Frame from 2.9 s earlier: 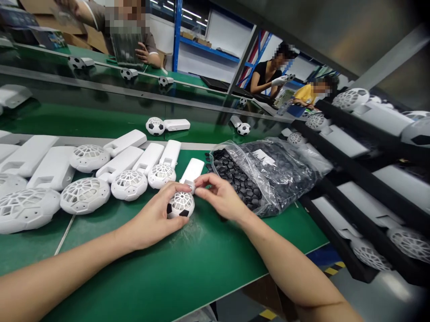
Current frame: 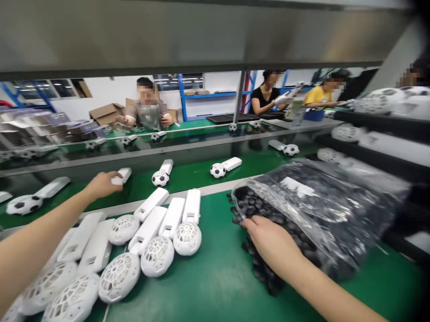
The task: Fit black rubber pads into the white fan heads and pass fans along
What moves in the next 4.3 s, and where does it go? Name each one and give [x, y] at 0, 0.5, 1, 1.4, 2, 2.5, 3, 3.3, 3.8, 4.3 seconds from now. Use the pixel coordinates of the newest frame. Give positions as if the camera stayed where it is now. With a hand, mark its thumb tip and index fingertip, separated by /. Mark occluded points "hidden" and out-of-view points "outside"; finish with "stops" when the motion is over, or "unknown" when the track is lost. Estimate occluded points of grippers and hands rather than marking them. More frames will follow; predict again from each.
white handheld fan with soccer-ball head: [119, 179] [221, 306] outside outside outside outside outside outside outside outside
black rubber pad: hidden hidden [248, 255] outside outside hidden hidden hidden hidden hidden
black rubber pad: hidden [198, 286] [198, 286] [198, 286] [198, 286] [201, 277] outside outside outside outside
black rubber pad: hidden hidden hidden hidden hidden hidden hidden hidden [273, 292] [280, 301]
left hand: [129, 177]/[125, 180] outside outside outside/[199, 277] outside/[211, 310] outside outside outside outside outside
right hand: [255, 229]/[245, 229] [253, 230]/[251, 232] [254, 253]/[247, 249] outside outside [207, 285]/[201, 283] outside outside [276, 299]/[274, 295] [282, 301]/[287, 304]

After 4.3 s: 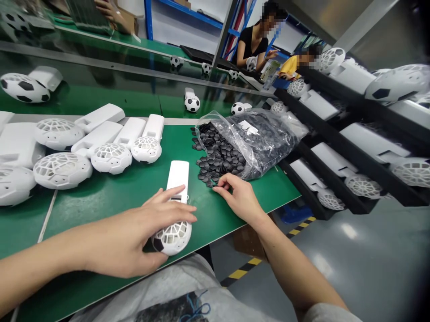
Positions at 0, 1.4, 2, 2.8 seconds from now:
white handheld fan with soccer-ball head: [175, 215] [166, 187] stops
black rubber pad: [157, 243] [155, 211] [155, 212] [146, 209]
black rubber pad: [214, 186] [173, 208] [174, 208] [165, 213]
left hand: [158, 245]/[195, 218] [178, 213]/[183, 194] [178, 211]/[180, 193] [169, 217]/[178, 196]
right hand: [215, 186]/[218, 187] [172, 206]/[182, 205] [173, 203]/[184, 202] [211, 185]/[207, 184]

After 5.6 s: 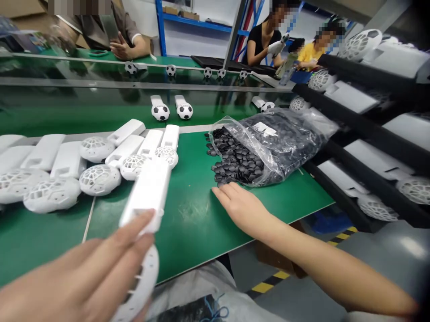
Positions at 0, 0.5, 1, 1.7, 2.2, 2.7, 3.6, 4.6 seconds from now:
white handheld fan with soccer-ball head: hidden [186, 220] [184, 206] [180, 212] [174, 213] [175, 207] [173, 215] [190, 199]
black rubber pad: hidden [225, 201] [198, 219] [199, 220] [189, 230] [178, 230] hidden hidden
black rubber pad: hidden hidden hidden hidden [234, 179] [204, 233] [197, 244] [173, 227]
right hand: [223, 197]/[215, 193] [228, 203]/[227, 203] [203, 219]/[208, 222] [227, 196]/[226, 191] [239, 183]/[232, 174] [209, 234]/[203, 234] [207, 217]/[206, 205] [201, 229]/[198, 229]

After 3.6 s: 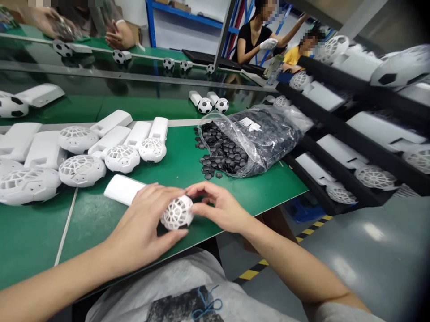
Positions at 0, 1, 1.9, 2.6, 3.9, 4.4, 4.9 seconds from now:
white handheld fan with soccer-ball head: [161, 205] [176, 190] [179, 194] [166, 189] [59, 79] [89, 101] [89, 101]
black rubber pad: [183, 227] [161, 213] [159, 212] hidden hidden hidden hidden
black rubber pad: hidden [180, 214] [174, 216] [148, 211] hidden hidden hidden
black rubber pad: hidden hidden [208, 174] [177, 198] hidden hidden hidden
left hand: [188, 231]/[190, 199] [173, 220]/[190, 194] [175, 231]/[187, 202] [149, 214]/[170, 189] [72, 85]/[68, 80] unknown
right hand: [194, 203]/[193, 193] [187, 213]/[184, 213] [208, 174]/[206, 174] [179, 197]/[175, 201] unknown

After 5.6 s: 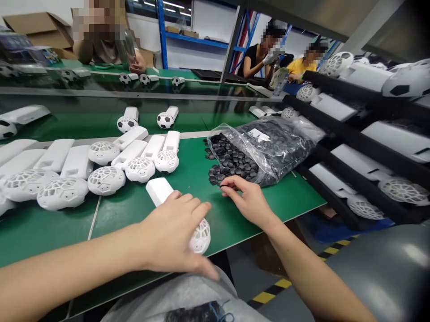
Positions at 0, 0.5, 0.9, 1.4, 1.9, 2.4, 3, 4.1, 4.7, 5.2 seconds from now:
white handheld fan with soccer-ball head: [183, 220] [181, 207] [178, 204] [176, 207] [176, 207] [182, 205] [179, 206] [200, 232] [187, 200] [183, 191]
black rubber pad: [221, 187] [209, 207] [204, 215] [193, 211] [193, 210] [195, 214] [188, 222] hidden hidden hidden
black rubber pad: hidden hidden hidden hidden hidden hidden [217, 197] hidden [175, 221] [172, 212]
left hand: [205, 278]/[208, 214] [195, 218]/[196, 184] [192, 213]/[191, 183] [196, 212]/[192, 182] [195, 210]/[192, 183] [192, 213]/[195, 187] [175, 210]/[205, 192] [209, 269]/[229, 239] [182, 223]/[202, 207] [178, 216]/[199, 199]
right hand: [224, 187]/[222, 187] [213, 208]/[211, 208] [209, 218]/[201, 215] [197, 212]/[197, 214] [199, 210]/[199, 214] [213, 192]/[212, 187] [222, 197]/[216, 197] [226, 185]/[224, 181] [226, 181]/[227, 183] [227, 175]/[223, 173]

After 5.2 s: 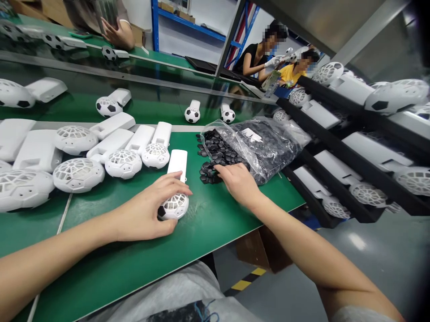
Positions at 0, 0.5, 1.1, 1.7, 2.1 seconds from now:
white handheld fan with soccer-ball head: [175, 191] [176, 189] [177, 188] [163, 195] [163, 197]
black rubber pad: [215, 168] [191, 203] [180, 210] [146, 217] [143, 219]
black rubber pad: hidden hidden [190, 212] [188, 209] [167, 207]
left hand: [168, 216]/[191, 198] [171, 215]/[192, 193] [180, 214]/[189, 195] [152, 218]/[170, 200] [149, 222]/[168, 198]
right hand: [220, 173]/[215, 171] [193, 200]/[191, 203] [187, 202]/[192, 201] [190, 211]/[183, 209] [172, 212]/[167, 215]

